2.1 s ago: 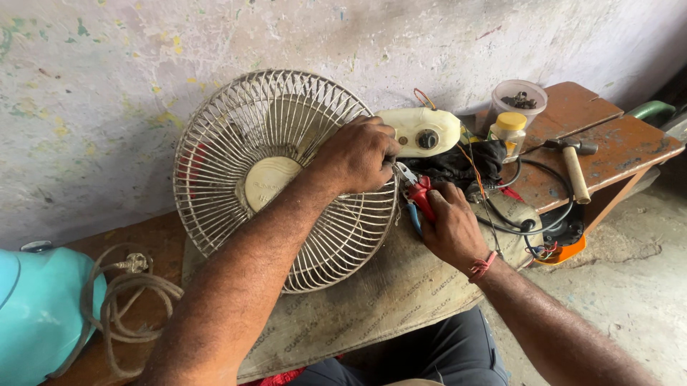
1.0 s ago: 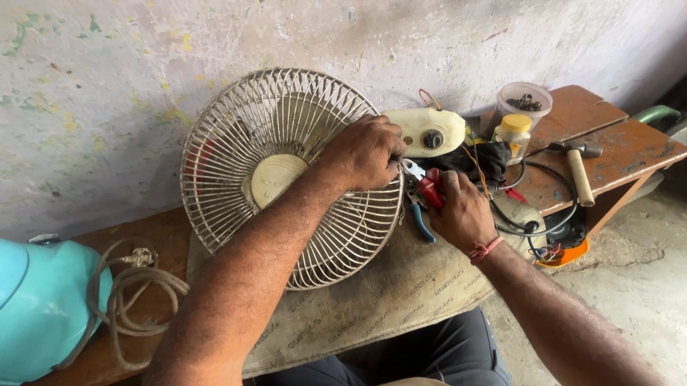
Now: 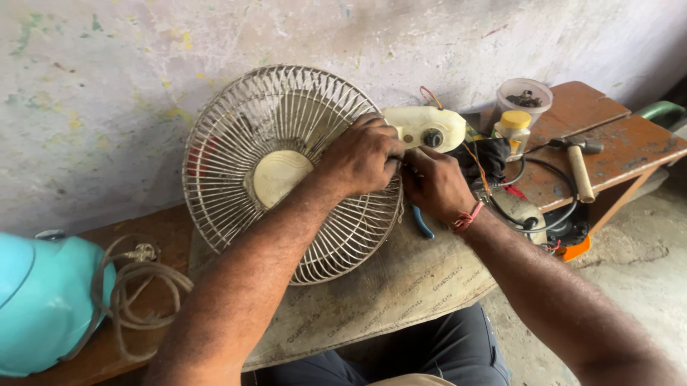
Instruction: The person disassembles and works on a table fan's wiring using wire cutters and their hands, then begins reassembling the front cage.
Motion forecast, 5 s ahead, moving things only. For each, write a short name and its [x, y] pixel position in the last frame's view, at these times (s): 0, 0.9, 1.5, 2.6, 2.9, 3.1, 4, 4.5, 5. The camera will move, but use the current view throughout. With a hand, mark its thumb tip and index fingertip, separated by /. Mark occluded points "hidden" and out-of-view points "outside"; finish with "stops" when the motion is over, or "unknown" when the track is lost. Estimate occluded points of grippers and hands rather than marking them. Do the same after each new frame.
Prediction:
white table fan with wire cage: [284, 178] [285, 177] [292, 185] stops
short piece of white wire: [401, 209] [400, 273] stops
left hand: [396, 163]/[402, 156] [386, 181]/[386, 152] [198, 147]/[191, 147] [291, 60]/[295, 66] [292, 52]/[304, 68] [297, 64]/[300, 76] [300, 66]/[300, 66] [298, 56]/[306, 56] [306, 62]/[297, 63]
right hand: [405, 168]/[403, 157] [457, 160]/[455, 155] [462, 71]/[463, 59] [352, 138]/[379, 95] stops

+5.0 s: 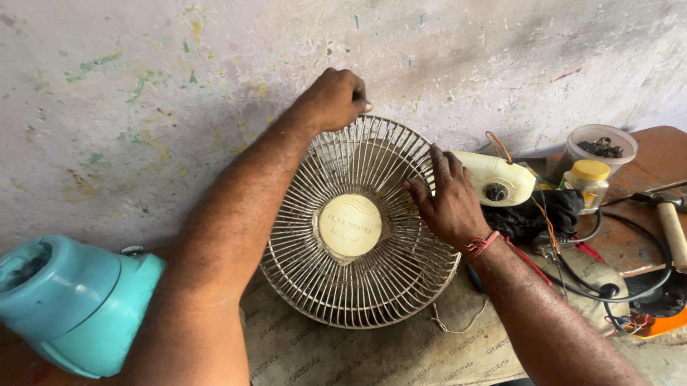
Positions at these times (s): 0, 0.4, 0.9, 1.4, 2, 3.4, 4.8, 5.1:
left hand: [368, 107]/[359, 108] [362, 107]/[350, 97] [366, 105]/[355, 96] [364, 108]/[370, 106] [365, 110]/[358, 110] [337, 118]/[333, 115] [341, 125]/[334, 120] [341, 125]/[335, 121]
right hand: [409, 184]/[437, 144] [408, 184]/[438, 145] [409, 184]/[438, 145] [411, 183]/[439, 145] [410, 183]/[440, 145] [365, 106]/[357, 98] [358, 110]/[360, 111] [375, 75]/[376, 103]

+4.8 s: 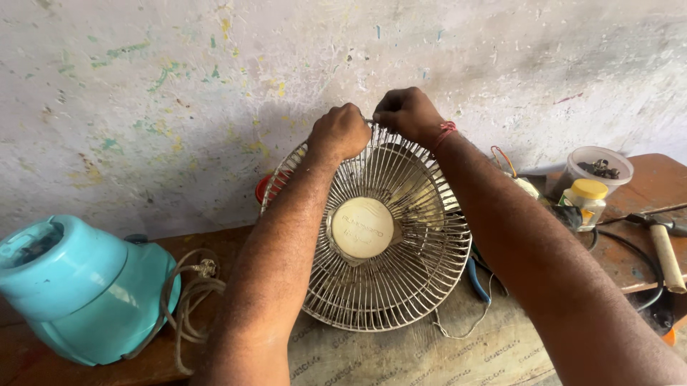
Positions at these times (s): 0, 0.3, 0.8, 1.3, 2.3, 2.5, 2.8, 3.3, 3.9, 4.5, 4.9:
left hand: [360, 127]/[352, 121] [359, 127]/[353, 122] [359, 126]/[352, 122] [359, 127]/[353, 121] [364, 123]/[377, 113] [363, 124]/[377, 112] [364, 124]/[376, 114] [362, 122]/[365, 97] [363, 124]/[371, 108] [382, 113]/[384, 110] [382, 105]/[383, 108]
right hand: [377, 113]/[379, 114] [397, 80]/[394, 108] [372, 112]/[392, 114] [378, 111]/[381, 113] [389, 112]/[390, 111] [389, 111]/[388, 111] [383, 111]/[381, 114] [383, 107]/[390, 106] [389, 110]/[391, 113] [399, 107]/[397, 107] [410, 107]/[401, 106]

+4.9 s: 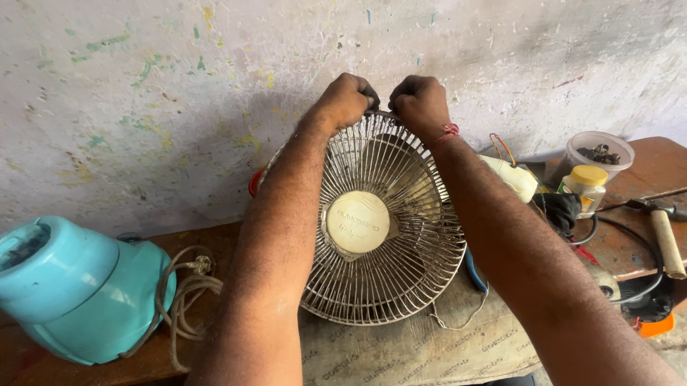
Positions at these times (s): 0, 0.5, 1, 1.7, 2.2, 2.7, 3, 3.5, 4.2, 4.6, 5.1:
left hand: [373, 99]/[375, 102] [385, 104]/[370, 109] [385, 103]/[371, 107] [365, 110]/[376, 108] stops
right hand: [402, 101]/[393, 100] [406, 98]/[395, 100] [410, 98]/[396, 99] [410, 98]/[396, 99] [408, 98]/[396, 99] [406, 98]/[394, 99] [406, 98]/[394, 100] [396, 104]/[387, 101] [395, 113]/[380, 105] [395, 113]/[380, 107] [398, 105]/[385, 96]

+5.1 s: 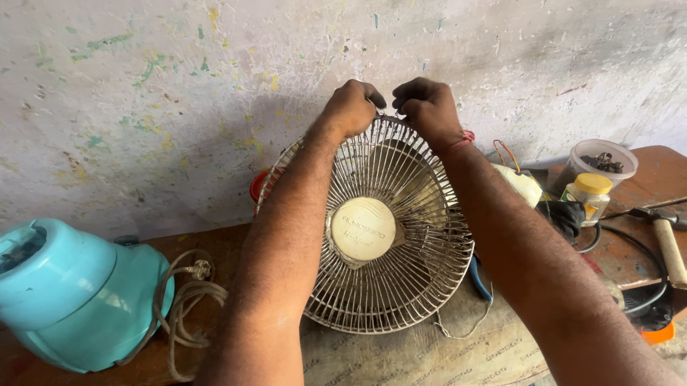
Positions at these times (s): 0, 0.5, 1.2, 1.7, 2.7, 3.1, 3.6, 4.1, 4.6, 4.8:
red-handled wire cutters: hidden hidden hidden hidden [547, 207] [552, 192] [439, 118] [413, 117] [409, 113] [408, 113]
left hand: [372, 111]/[379, 107] [369, 117]/[374, 113] [383, 109]/[386, 108] [391, 106]/[379, 104] [379, 100]/[366, 95] [378, 115]/[387, 113] [382, 107]/[379, 108] [375, 103]/[377, 108] stops
right hand: [405, 109]/[391, 99] [398, 110]/[387, 107] [417, 102]/[407, 92] [421, 98]/[414, 88] [584, 241]/[568, 225] [605, 244]/[556, 175] [487, 134]/[439, 121] [460, 132]/[412, 116] [449, 119]/[417, 107] [432, 127]/[427, 103]

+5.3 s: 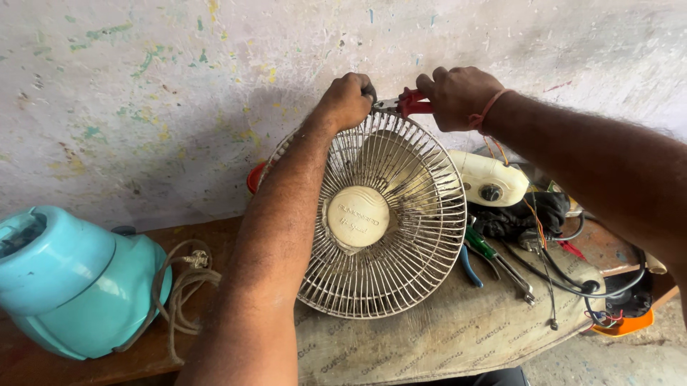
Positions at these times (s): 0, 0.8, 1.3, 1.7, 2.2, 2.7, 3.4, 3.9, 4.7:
red-handled wire cutters: [408, 103] [499, 172] [488, 235] [485, 238] [517, 200] [422, 89] [398, 74] [377, 68] [422, 82]
left hand: [369, 98]/[371, 98] [366, 84]/[367, 89] [374, 98]/[367, 97] [377, 105]/[364, 93] [370, 105]/[372, 105] [365, 108]/[372, 106] [363, 105]/[373, 100] [369, 100]/[367, 102] [370, 101]/[371, 101]
right hand: [436, 107]/[427, 85] [481, 186]/[491, 171] [489, 253]/[506, 223] [487, 257]/[498, 232] [504, 225]/[510, 220] [453, 92]/[436, 85] [424, 69]/[415, 56] [398, 53]/[393, 53] [418, 114]/[421, 108]

